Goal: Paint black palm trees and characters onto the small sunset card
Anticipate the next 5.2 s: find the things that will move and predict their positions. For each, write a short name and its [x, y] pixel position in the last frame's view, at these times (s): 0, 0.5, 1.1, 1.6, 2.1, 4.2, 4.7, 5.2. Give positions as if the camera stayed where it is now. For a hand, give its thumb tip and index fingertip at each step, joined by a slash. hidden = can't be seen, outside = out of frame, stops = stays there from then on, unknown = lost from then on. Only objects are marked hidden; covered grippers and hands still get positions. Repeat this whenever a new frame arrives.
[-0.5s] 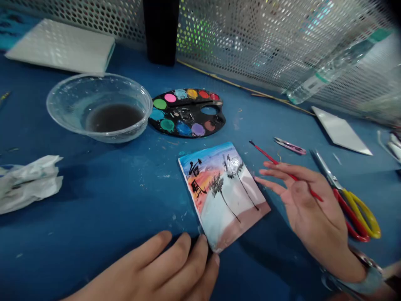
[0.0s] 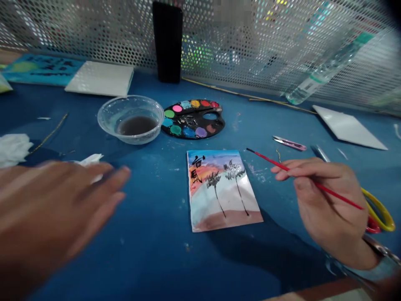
thin red paintbrush: [303, 178] [234, 230] [278, 177] [262, 147] [261, 139] [243, 106] [225, 92] [200, 69]
small crumpled paint-stained tissue: [89, 164] [147, 219] [146, 241] [163, 192] [172, 185] [108, 162] stops
right hand: [289, 178]/[286, 176] [238, 231]/[228, 243] [269, 175]/[270, 178] [263, 145]/[257, 143] [263, 139]/[260, 137] [243, 96]/[236, 110] [226, 83]/[225, 95] [200, 52]/[196, 73]

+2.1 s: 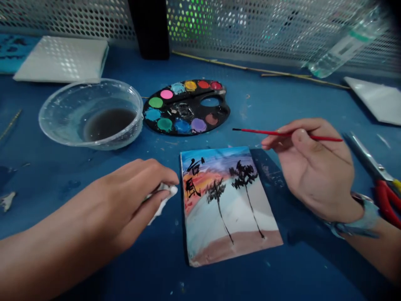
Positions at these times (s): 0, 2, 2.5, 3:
thin red paintbrush: [287, 135] [260, 83] [230, 65] [185, 15]
small crumpled paint-stained tissue: [162, 201] [67, 181] stops
left hand: [169, 193]/[177, 190] [182, 288]/[203, 276] outside/[219, 277] outside/[216, 282]
right hand: [289, 134]/[285, 133] [262, 65]/[247, 91] [231, 49]/[230, 69] outside/[179, 26]

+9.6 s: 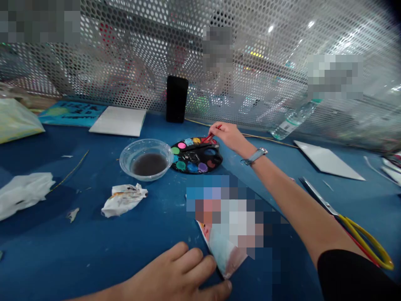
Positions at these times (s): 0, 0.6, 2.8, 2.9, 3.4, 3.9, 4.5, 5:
thin red paintbrush: [212, 135] [215, 131] [252, 182] [253, 183] [249, 186] stops
small sunset painting card: [224, 222] [224, 222] [231, 216] [232, 218] [231, 219] [230, 219] stops
small crumpled paint-stained tissue: [123, 200] [123, 200] [179, 211] [201, 210] [194, 208] [202, 210] [201, 214] [201, 214]
left hand: outside/[231, 283] outside/[232, 285] [182, 221]/[200, 212] [190, 214]/[207, 211] [198, 215]/[213, 209] [202, 214]/[212, 212] [198, 214]/[209, 214] [202, 218]/[216, 217]
right hand: [209, 129]/[208, 134] [215, 122]/[215, 129] [252, 193]/[242, 184] [252, 194]/[241, 185] [248, 198]/[238, 187] [246, 198]/[237, 188] stops

